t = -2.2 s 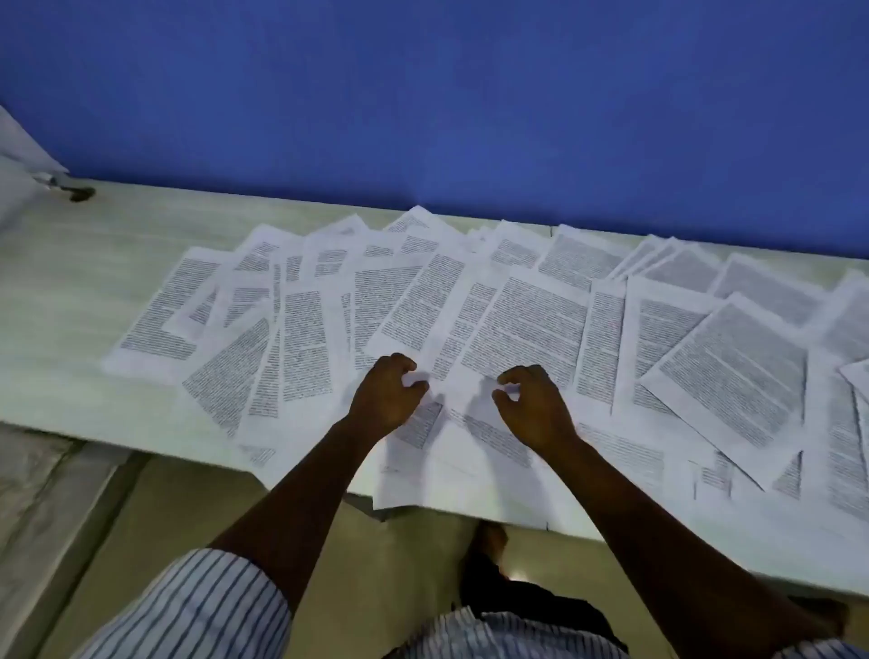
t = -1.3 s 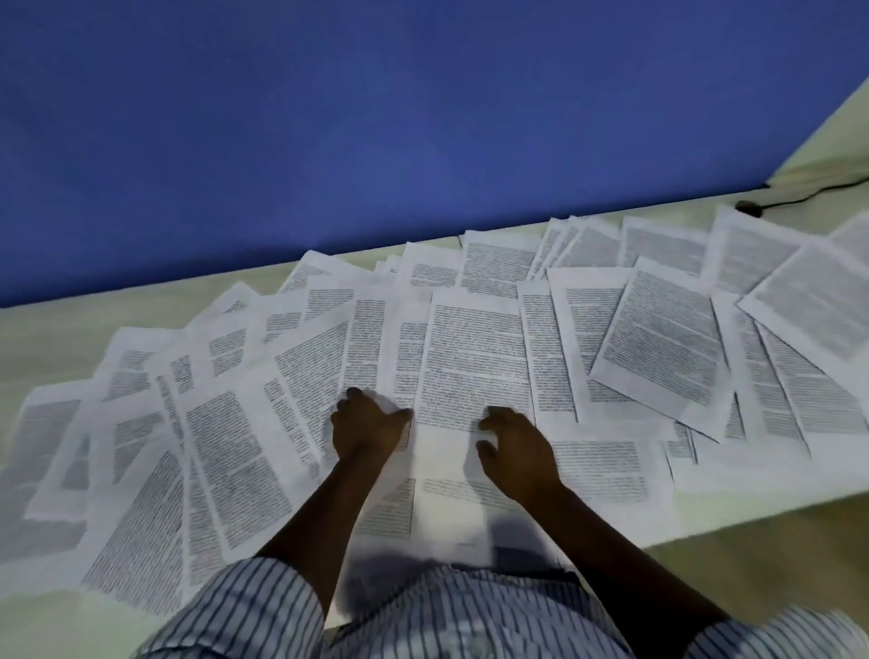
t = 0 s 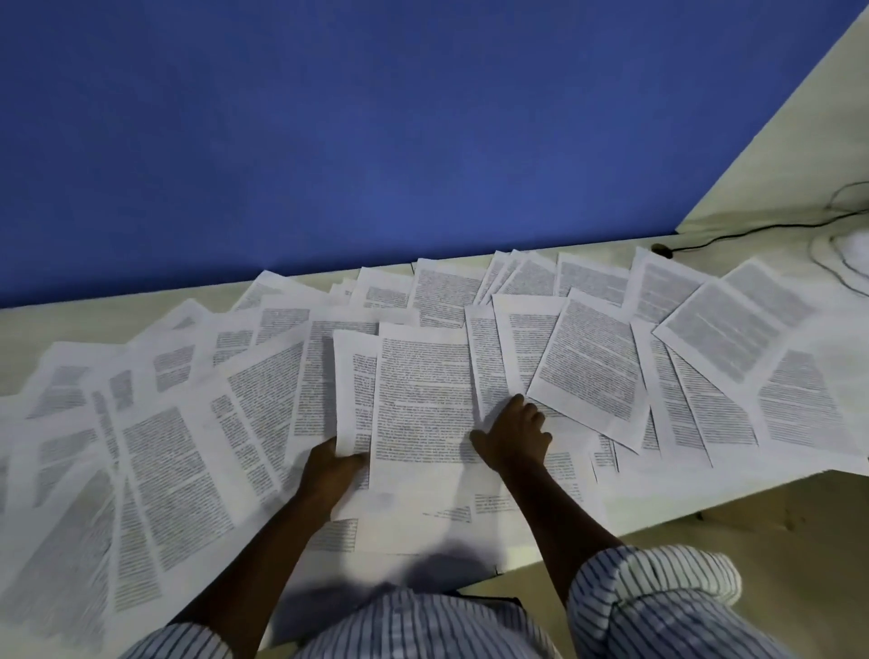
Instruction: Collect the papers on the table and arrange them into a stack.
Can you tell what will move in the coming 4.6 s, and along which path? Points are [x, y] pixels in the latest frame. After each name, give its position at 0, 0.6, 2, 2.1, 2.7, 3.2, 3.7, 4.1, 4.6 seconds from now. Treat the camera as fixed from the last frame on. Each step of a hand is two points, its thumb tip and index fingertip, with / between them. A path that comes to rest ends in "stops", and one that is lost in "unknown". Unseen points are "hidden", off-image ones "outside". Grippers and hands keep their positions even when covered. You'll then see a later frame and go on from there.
stack of printed papers: [414, 410] [428, 403] [399, 435] [403, 436] [372, 444] [403, 448] [441, 427] [427, 401] [398, 409]
left hand: [375, 455]/[371, 436] [380, 423]/[375, 422] [359, 475]/[361, 459] [362, 479]/[365, 461] [317, 501]/[327, 478] [332, 494]/[343, 479] [358, 443]/[280, 407] [327, 444]/[327, 435] [356, 427]/[358, 442]
right hand: [471, 436]/[516, 408] [462, 456]/[454, 440] [508, 484]/[509, 511] [506, 488]/[500, 493] [546, 438]/[541, 441] [438, 464]/[443, 453] [479, 442]/[488, 440] [489, 415]/[489, 411] [443, 417]/[445, 399]

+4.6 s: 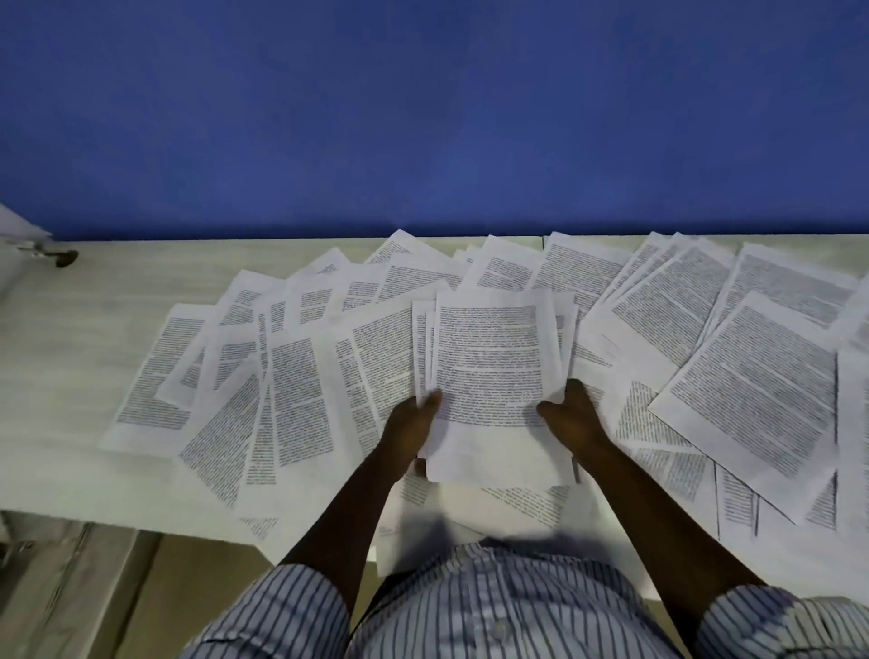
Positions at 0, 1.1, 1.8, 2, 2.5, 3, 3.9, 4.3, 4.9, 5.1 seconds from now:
stack of printed papers: [493, 385] [470, 379] [409, 378] [396, 385] [369, 360] [342, 267] [337, 340] [294, 392] [170, 404] [110, 447]
left hand: [443, 392]/[445, 407] [361, 413]/[362, 398] [357, 410]/[359, 394] [333, 414]/[345, 393] [312, 366]/[317, 341] [259, 318]/[257, 290] [286, 385]/[283, 355] [226, 430]/[229, 407] [93, 453]/[93, 439] [21, 482]/[22, 467]
right hand: [537, 405]/[544, 387] [515, 395]/[523, 385] [431, 395]/[442, 393] [408, 391]/[419, 379] [365, 360]/[379, 336] [418, 334]/[407, 329] [392, 352]/[388, 339] [320, 403]/[316, 383] [181, 427]/[191, 410] [124, 458]/[138, 436]

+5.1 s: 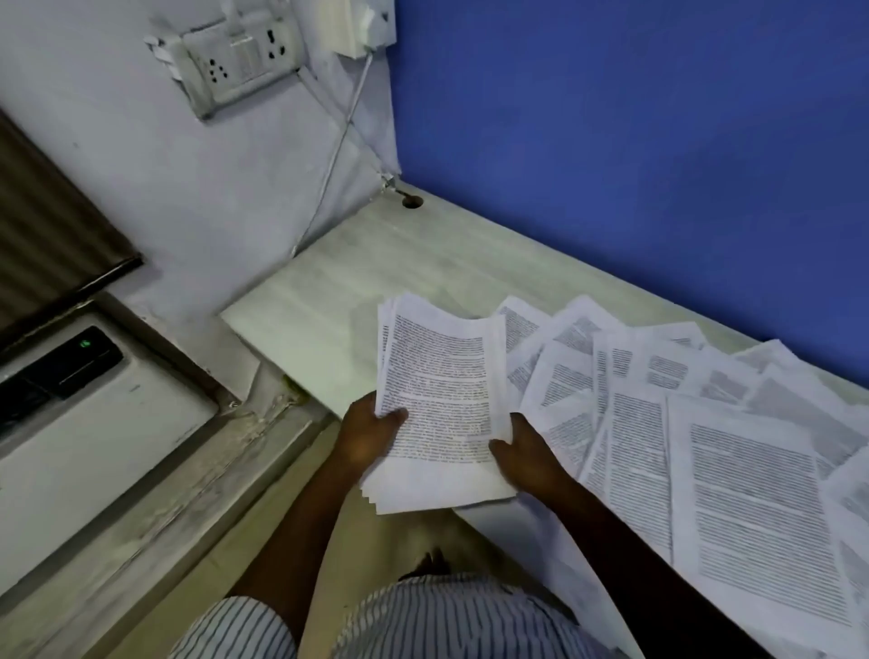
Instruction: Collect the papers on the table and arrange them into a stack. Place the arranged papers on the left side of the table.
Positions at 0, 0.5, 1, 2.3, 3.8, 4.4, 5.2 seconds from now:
stack of printed papers: [437, 405] [384, 382] stops
stack of printed papers: [747, 510] [747, 510] [747, 510] [688, 503] [596, 484] [584, 477] [594, 488]
left hand: [403, 410]/[405, 396] [346, 388]/[336, 385] [497, 440]/[494, 413] [575, 455]/[581, 452] [520, 429]/[518, 431] [476, 469]/[469, 464] [530, 456]/[525, 473]
right hand: [489, 441]/[491, 420] [452, 441]/[453, 428] [508, 490]/[573, 460] [685, 525]/[712, 505] [653, 536]/[696, 545] [668, 541]/[707, 537] [664, 551]/[706, 528]

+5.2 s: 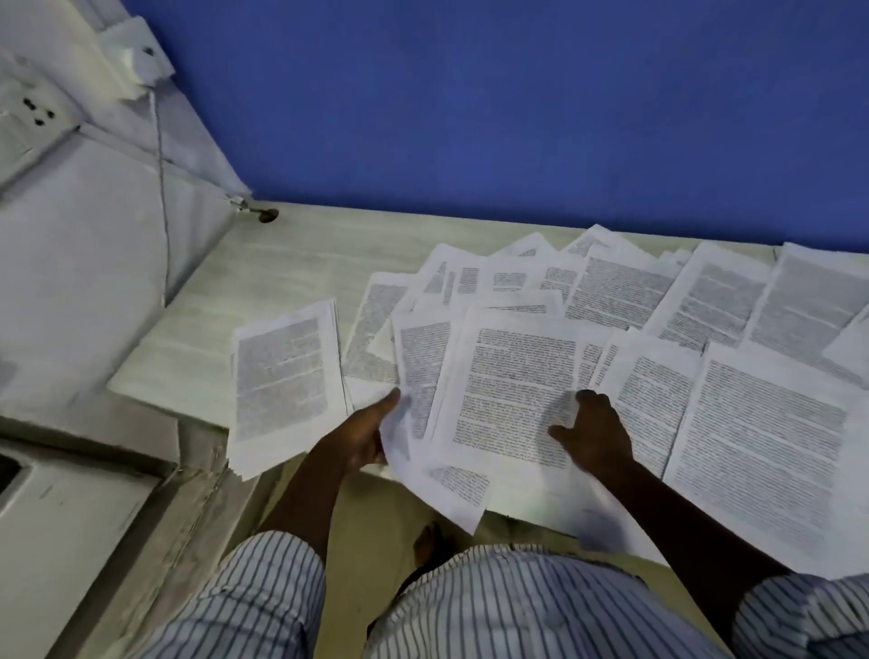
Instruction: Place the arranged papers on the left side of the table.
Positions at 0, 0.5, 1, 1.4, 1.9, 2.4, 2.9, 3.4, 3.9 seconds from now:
stack of printed papers: [489, 401] [478, 394] [415, 381] [392, 392] [383, 405] [347, 423] [341, 401] [376, 327] [389, 244]
left hand: [405, 392]/[417, 409] [452, 386]/[446, 386] [371, 383]/[376, 363] [350, 394]/[364, 374] [339, 419]/[344, 401] [305, 440]/[311, 415] [304, 413]/[312, 398] [333, 347]/[331, 328] [353, 277]/[345, 259]
right hand: [547, 428]/[579, 396] [524, 449]/[536, 421] [522, 440]/[538, 434] [449, 376]/[454, 378] [443, 385]/[446, 395] [441, 354]/[441, 375] [375, 390]/[375, 385] [406, 342]/[408, 325] [444, 304]/[425, 310]

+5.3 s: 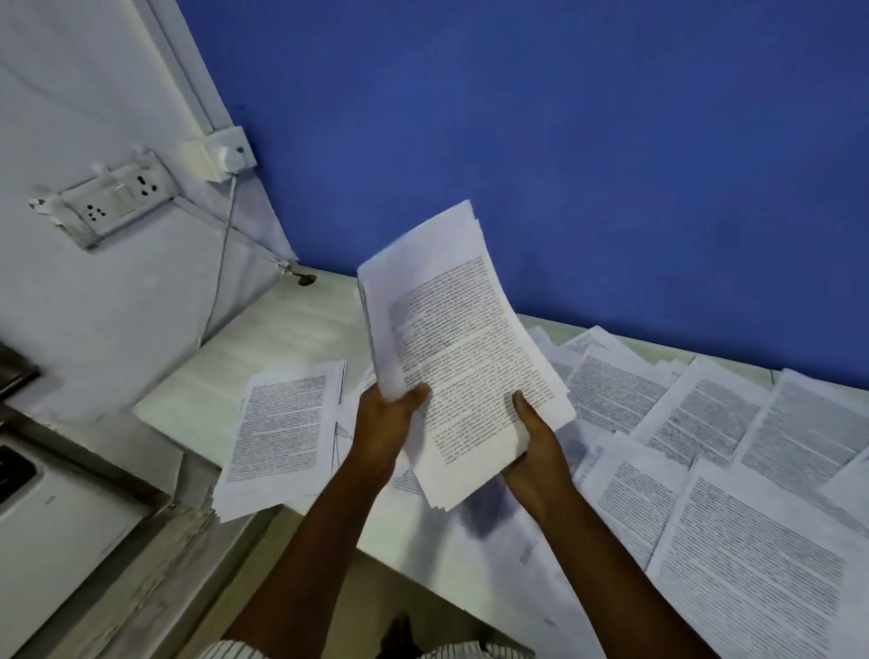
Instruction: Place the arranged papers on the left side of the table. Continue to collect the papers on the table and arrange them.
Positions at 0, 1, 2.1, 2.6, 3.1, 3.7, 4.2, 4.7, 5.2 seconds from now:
stack of printed papers: [459, 356] [287, 430] [281, 413] stops
stack of printed papers: [420, 380] [420, 380] [420, 380] [417, 384] [416, 386] [423, 392] [421, 391] [414, 395] [417, 400]
left hand: [426, 387]/[415, 370] [243, 433]/[246, 418] [367, 424]/[359, 415] [374, 415]/[360, 405] [391, 407]/[349, 388] [391, 407]/[355, 384] [392, 406]/[374, 400] [369, 415]/[354, 415] [390, 400]/[372, 407]
right hand: [507, 395]/[506, 384] [296, 455]/[293, 447] [389, 469]/[412, 442] [421, 450]/[435, 442] [447, 440]/[457, 435] [432, 455]/[446, 452] [418, 445]/[448, 438] stops

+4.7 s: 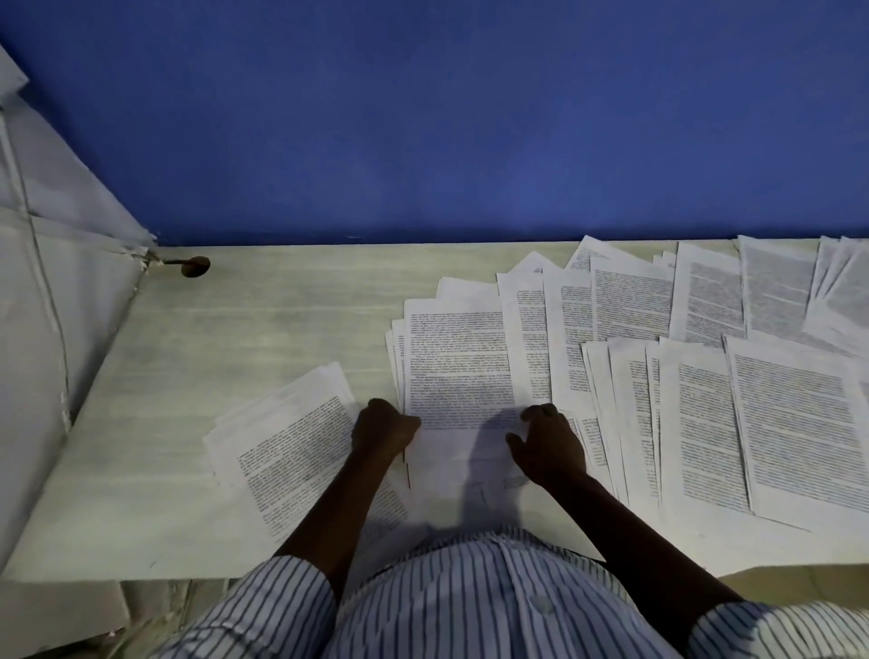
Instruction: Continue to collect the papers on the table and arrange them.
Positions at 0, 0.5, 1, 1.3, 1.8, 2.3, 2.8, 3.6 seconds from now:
stack of printed papers: [459, 376] [462, 380] [462, 380] [461, 381] [464, 382] [462, 380] [412, 387] [401, 397]
printed paper sheet: hidden hidden hidden hidden hidden hidden [506, 449] [575, 353]
left hand: [421, 421]/[395, 428] [442, 395]/[407, 408] [429, 376]/[432, 389] [446, 407]/[401, 412] [454, 372]/[435, 387] [441, 408]/[428, 399] [376, 426]/[370, 405] [361, 431]/[361, 417]
right hand: [506, 432]/[523, 412] [507, 431]/[526, 411] [515, 446]/[527, 429] [518, 459]/[524, 433] [516, 458]/[524, 433] [525, 447]/[534, 431] [544, 423]/[546, 456] [626, 362]/[622, 357]

